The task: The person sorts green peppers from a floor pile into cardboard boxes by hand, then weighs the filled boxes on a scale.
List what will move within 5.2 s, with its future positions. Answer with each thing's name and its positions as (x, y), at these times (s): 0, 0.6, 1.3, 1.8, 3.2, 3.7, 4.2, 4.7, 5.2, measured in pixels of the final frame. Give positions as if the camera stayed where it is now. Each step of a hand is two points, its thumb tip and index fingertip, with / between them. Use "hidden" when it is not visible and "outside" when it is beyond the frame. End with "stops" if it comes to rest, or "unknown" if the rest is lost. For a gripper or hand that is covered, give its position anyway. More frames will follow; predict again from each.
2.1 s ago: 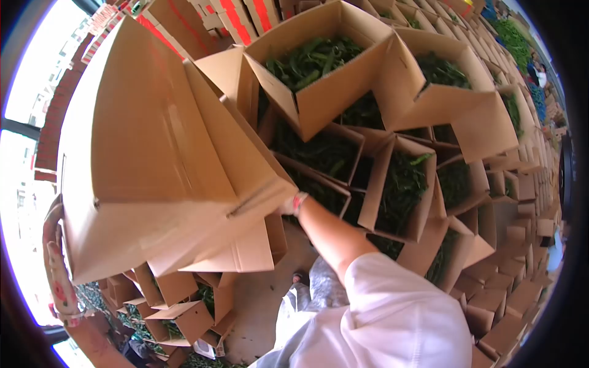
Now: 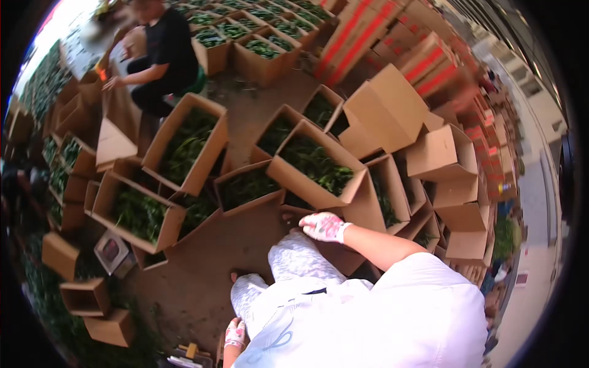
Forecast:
empty cardboard box: (387, 110) (397, 102) (379, 90) (90, 354) hidden hidden hidden hidden hidden
empty cardboard box: (423, 118) (423, 118) (423, 118) (423, 118) (423, 118) (435, 116) (429, 120) (436, 116) (452, 119)
left hand: (241, 323)/(237, 319) (359, 92)/(352, 82) (315, 168)/(300, 167) outside (405, 142)/(404, 130) (393, 150)/(392, 146) stops
right hand: (305, 229)/(302, 225) (412, 126)/(411, 132) (386, 151)/(375, 138) (317, 195)/(304, 177) (475, 119)/(474, 117) (449, 118)/(450, 114) (440, 121)/(443, 118) (447, 125)/(450, 123) (438, 108)/(440, 107)

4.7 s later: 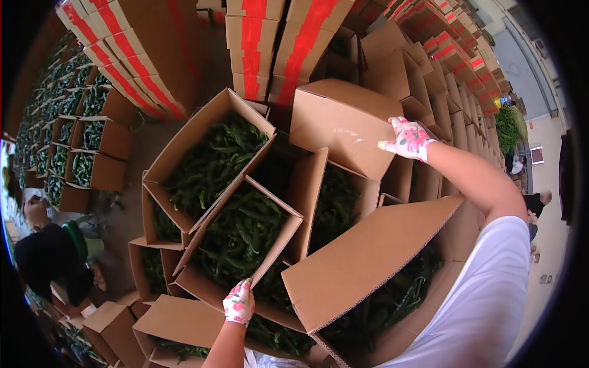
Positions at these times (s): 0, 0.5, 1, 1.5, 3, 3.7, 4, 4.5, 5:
empty cardboard box: (345, 127) (397, 115) (411, 123) (461, 147) hidden hidden hidden hidden hidden
open box of green peppers: (276, 339) (276, 339) (276, 339) (276, 339) (276, 339) (276, 339) (276, 339) (276, 339) outside
left hand: (249, 291)/(250, 280) (250, 294)/(251, 283) (250, 294)/(250, 285) (249, 294)/(251, 285) outside unknown
right hand: (382, 147)/(394, 122) (341, 105)/(353, 87) (386, 165)/(392, 155) (503, 147)/(503, 143) unknown

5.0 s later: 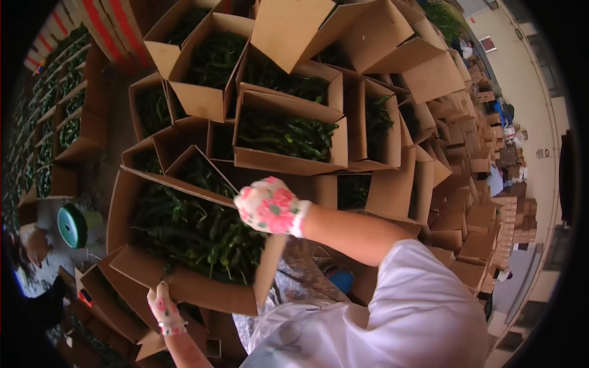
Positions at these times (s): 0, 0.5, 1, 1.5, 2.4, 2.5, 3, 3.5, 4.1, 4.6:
open box of green peppers: (198, 235) (409, 100) (405, 100) (405, 100) (405, 100) (405, 100) (405, 100) hidden hidden hidden
small box of green peppers: (201, 173) (201, 173) (201, 173) (210, 192) (298, 212) (306, 218) stops
small box of green peppers: (181, 249) (181, 249) (181, 249) (182, 240) (243, 194) (261, 209) stops
open box of green peppers: (115, 299) (115, 299) (115, 299) (115, 299) (115, 299) (115, 299) (126, 296) (164, 194) (189, 129) (204, 97)
left hand: (162, 283)/(166, 278) (415, 118)/(401, 122) (252, 209)/(245, 203) (199, 254)/(198, 254) (237, 244)/(231, 239) (188, 285)/(176, 283) (136, 332)/(134, 329) (127, 273)/(122, 262) (132, 258)/(123, 253) (185, 360)/(177, 361)
right hand: (247, 204)/(252, 198) (461, 89)/(463, 81) (445, 86)/(441, 77) (233, 195)/(240, 192) (290, 210)/(287, 203) (247, 238)/(240, 233) (125, 284)/(124, 284) (150, 195)/(148, 197) (167, 174)/(166, 166) (157, 332)/(153, 327)

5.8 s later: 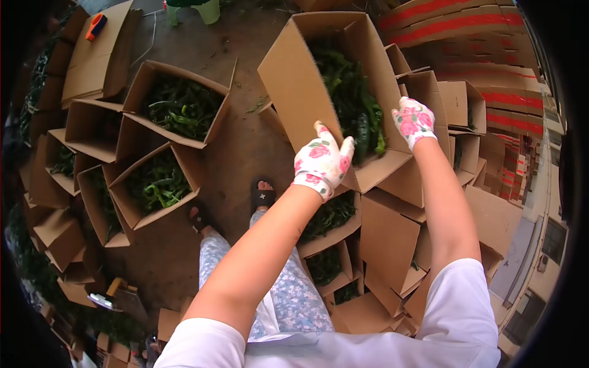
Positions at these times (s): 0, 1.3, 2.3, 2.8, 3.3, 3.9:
open box of green peppers: (336, 101) (293, 125) (293, 125) (293, 125) (293, 125) hidden
small box of green peppers: (178, 104) (231, 149) (224, 239) hidden hidden hidden
small box of green peppers: (156, 186) (227, 207) (242, 188) (242, 188) (242, 188) hidden
left hand: (345, 139)/(310, 130) (204, 219)/(189, 217) (211, 337)/(211, 333) (213, 351)/(215, 349) (190, 348)/(192, 344) (118, 320)/(123, 312)
right hand: (393, 112)/(401, 112) (274, 197)/(278, 198) (232, 288)/(227, 276) (183, 307)/(182, 296) (188, 311)/(190, 300) (92, 299)/(92, 292)

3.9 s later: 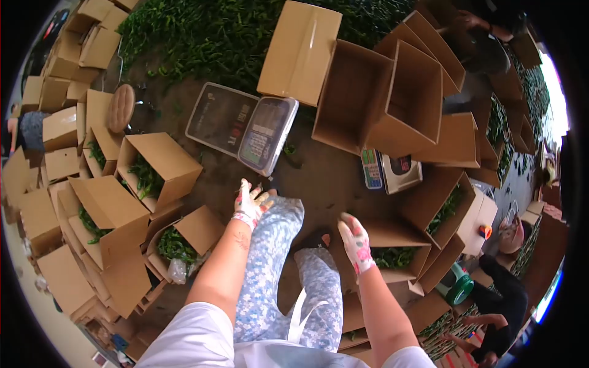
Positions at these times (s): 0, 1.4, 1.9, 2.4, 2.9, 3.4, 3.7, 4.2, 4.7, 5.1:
cardboard box with clear-taped bottom: (299, 53) (299, 53) (298, 51) (302, 38) outside outside (288, 1) outside stops
empty cardboard box: (350, 97) (348, 93) (360, 73) (354, 33) (364, 14) stops
left hand: (242, 179)/(249, 183) (234, 88)/(231, 88) (298, 17)/(291, 16) (284, 20)/(283, 12) outside outside outside outside outside outside
right hand: (341, 224)/(343, 215) (347, 47)/(351, 44) (381, 76)/(372, 59) (338, 18)/(345, 25) outside outside outside outside outside outside

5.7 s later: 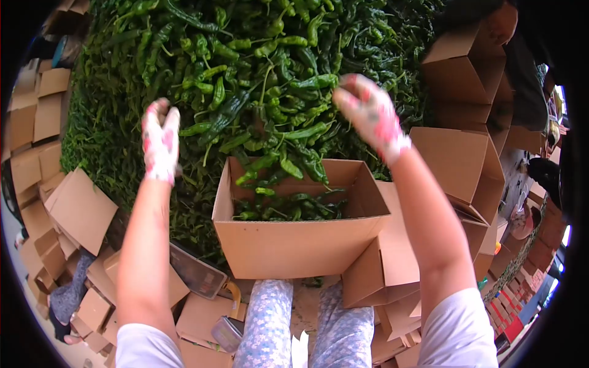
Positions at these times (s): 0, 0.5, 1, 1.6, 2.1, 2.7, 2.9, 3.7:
bunch of green peppers: (267, 106) (276, 118) (290, 217) (282, 198) hidden hidden hidden hidden
bunch of green peppers: hidden hidden hidden (246, 80) (266, 134) (292, 197) (292, 197) hidden
bunch of green peppers: hidden hidden hidden hidden hidden (283, 125) (284, 125) (298, 197)
left hand: (182, 110)/(173, 105) (251, 87)/(220, 84) (263, 241)/(263, 228) (211, 67)/(197, 77) (262, 118)/(247, 106) (242, 104)/(222, 109) (254, 91)/(235, 99) (291, 199)/(286, 183)
right hand: (336, 101)/(343, 91) (300, 97)/(327, 70) (338, 240)/(311, 226) (280, 58)/(302, 47) (277, 166)/(279, 120) (319, 117)/(342, 92) (315, 110)/(339, 88) (318, 226)/(314, 188)

